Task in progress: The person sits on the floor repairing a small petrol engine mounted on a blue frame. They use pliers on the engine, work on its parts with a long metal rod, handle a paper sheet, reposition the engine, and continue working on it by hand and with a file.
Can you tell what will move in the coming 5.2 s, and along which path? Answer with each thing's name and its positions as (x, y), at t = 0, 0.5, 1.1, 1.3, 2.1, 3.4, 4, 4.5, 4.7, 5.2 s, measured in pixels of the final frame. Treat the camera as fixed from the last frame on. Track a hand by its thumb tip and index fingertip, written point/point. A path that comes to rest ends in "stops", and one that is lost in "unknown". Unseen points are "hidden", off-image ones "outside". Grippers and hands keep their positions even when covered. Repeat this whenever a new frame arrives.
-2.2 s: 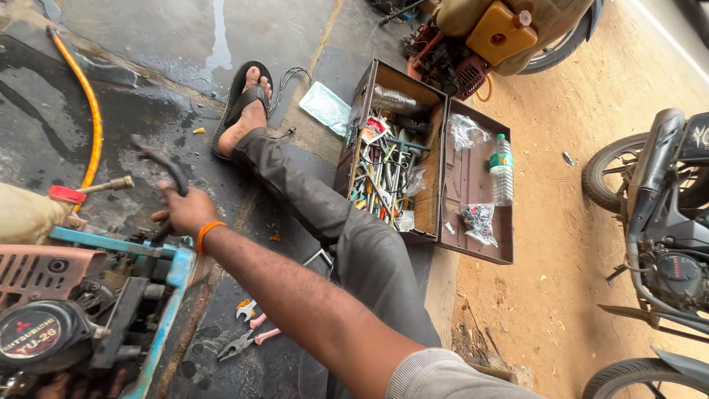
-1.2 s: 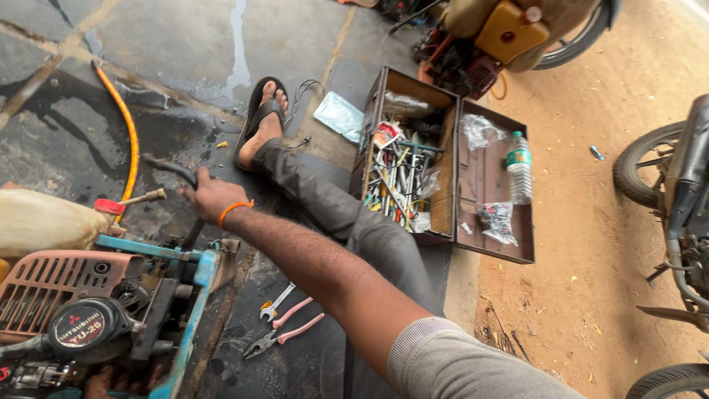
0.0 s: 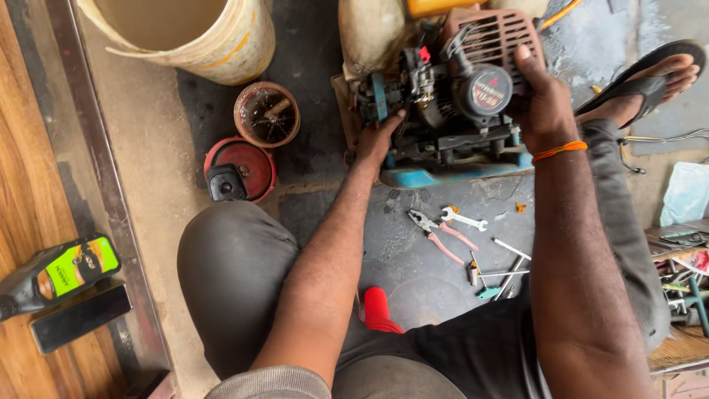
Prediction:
petrol sprayer engine with white tank on blue frame: (443, 83) (439, 89) (447, 83) (464, 71) (487, 117) (506, 159) stops
long metal T-handle socket wrench: hidden hidden hidden hidden hidden hidden hidden (570, 281) (577, 288) (627, 312)
left hand: (405, 109)/(394, 114) (388, 105)/(392, 148) (391, 107)/(403, 128) (412, 105)/(414, 123) (515, 192)/(498, 167) (542, 251)/(550, 218) (435, 175)/(421, 153) (408, 182)/(398, 159) (422, 192)/(404, 165) (451, 205)/(449, 173)
right hand: (525, 53)/(504, 58) (527, 61)/(503, 76) (533, 125)/(536, 134) (555, 120)/(541, 131) (501, 186)/(487, 191) (501, 295)/(507, 290) (495, 280)/(504, 277) (535, 300)/(544, 305) (542, 302)/(542, 305) (604, 308)/(591, 307)

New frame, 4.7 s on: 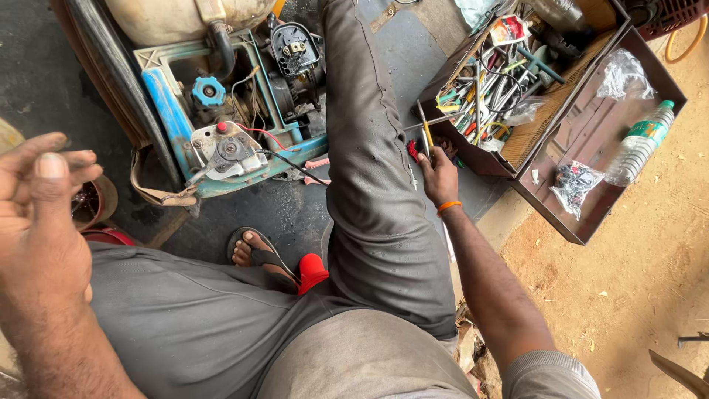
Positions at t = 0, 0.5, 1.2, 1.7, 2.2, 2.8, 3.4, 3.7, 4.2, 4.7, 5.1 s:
long metal T-handle socket wrench: (432, 122) (453, 108) (341, 18) outside (274, 1) outside (283, 0) outside (294, 4) outside outside
left hand: (57, 154)/(57, 144) (105, 144)/(98, 119) (223, 107)/(215, 63) (230, 100)/(213, 66) (235, 103)/(211, 73) (209, 92)/(219, 62) (203, 92)/(222, 69) (205, 87)/(224, 66) (198, 75)/(204, 47) (198, 76)/(216, 56) (206, 85)/(224, 61)
right hand: (418, 154)/(423, 156) (438, 120)/(433, 127) outside outside outside outside outside outside outside outside outside

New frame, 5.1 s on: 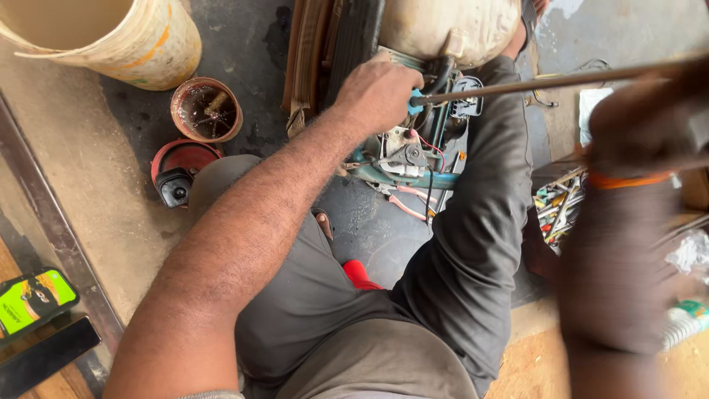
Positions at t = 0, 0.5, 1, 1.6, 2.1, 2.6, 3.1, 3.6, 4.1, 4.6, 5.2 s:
long metal T-handle socket wrench: (571, 80) (562, 80) (572, 81) (583, 55) (596, 90) (552, 93) (524, 98) (563, 95) (548, 116) (545, 79) (570, 91)
left hand: (396, 97)/(418, 88) (395, 97)/(412, 93) (398, 93)/(419, 87) (398, 94)/(417, 88) (397, 93)/(421, 86) (440, 107)/(442, 98) (429, 110)/(427, 101) (435, 115)/(427, 94) (431, 117)/(418, 96) (477, 88)/(473, 64) (523, 103)/(529, 70)
right hand: (680, 8)/(648, 54) (656, 10)/(635, 52) (616, 51)/(607, 89) (653, 22)/(622, 67) (682, 93)/(653, 133) (644, 84)/(616, 107) (619, 97)/(598, 119) (657, 81)/(632, 116) (615, 82)/(616, 56) (657, 37)/(625, 89) (593, 86)/(630, 62)

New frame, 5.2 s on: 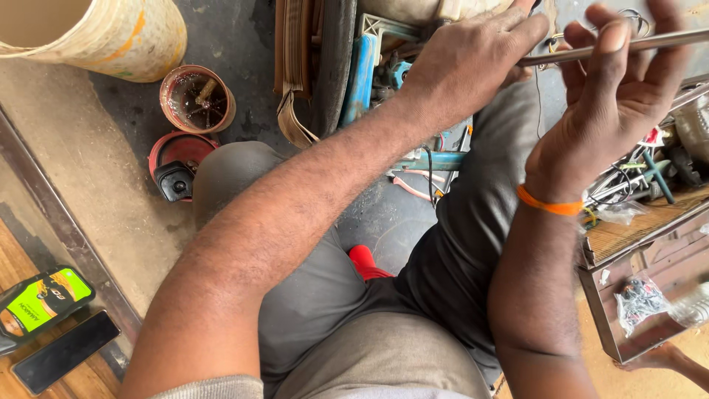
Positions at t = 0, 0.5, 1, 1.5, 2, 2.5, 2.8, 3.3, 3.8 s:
long metal T-handle socket wrench: (582, 53) (577, 50) (576, 53) (571, 60) (574, 54) (568, 93) (572, 56) (569, 41) (587, 44)
left hand: (527, 71)/(533, 30) (509, 79)/(492, 55) (497, 70)/(492, 60) (489, 83)/(493, 73) (476, 78)/(488, 65) (485, 109)/(470, 73) (469, 95)/(468, 62) (462, 93)/(463, 46) (461, 79)/(449, 34)
right hand: (609, 45)/(657, 11) (601, 55)/(646, 10) (599, 50)/(659, 4) (603, 56)/(662, 5) (604, 48)/(656, 7) (650, 60)/(635, 55) outside outside/(658, 11) outside/(690, 31)

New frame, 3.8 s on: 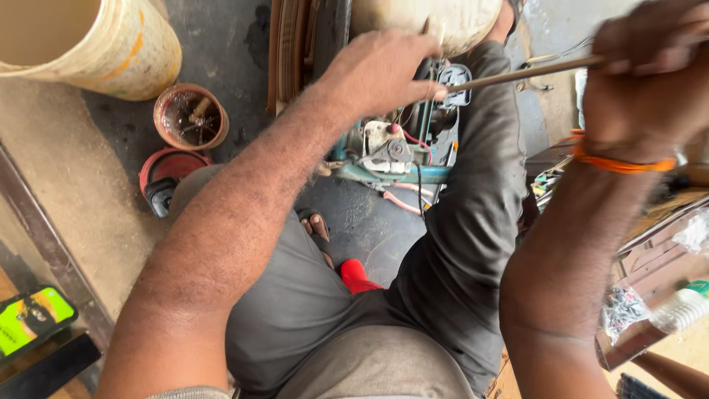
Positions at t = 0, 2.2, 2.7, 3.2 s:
long metal T-handle socket wrench: (554, 69) hidden hidden outside
right hand: (704, 20)/(638, 59) (384, 105)/(384, 84) (603, 18)/(614, 9) (401, 109)/(404, 104)

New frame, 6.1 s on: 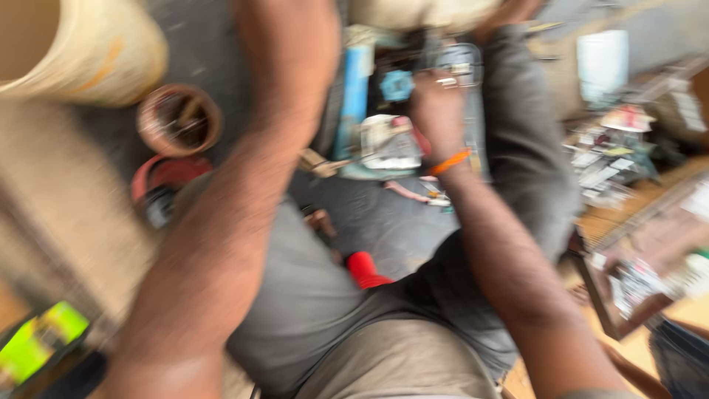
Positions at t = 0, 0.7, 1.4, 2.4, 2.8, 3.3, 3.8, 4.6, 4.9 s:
long metal T-handle socket wrench: hidden outside outside (570, 7) (472, 30) (444, 41) (455, 59) (487, 16) (449, 19)
right hand: (410, 100)/(409, 87) (409, 99)/(408, 87) (451, 52)/(457, 37) unknown

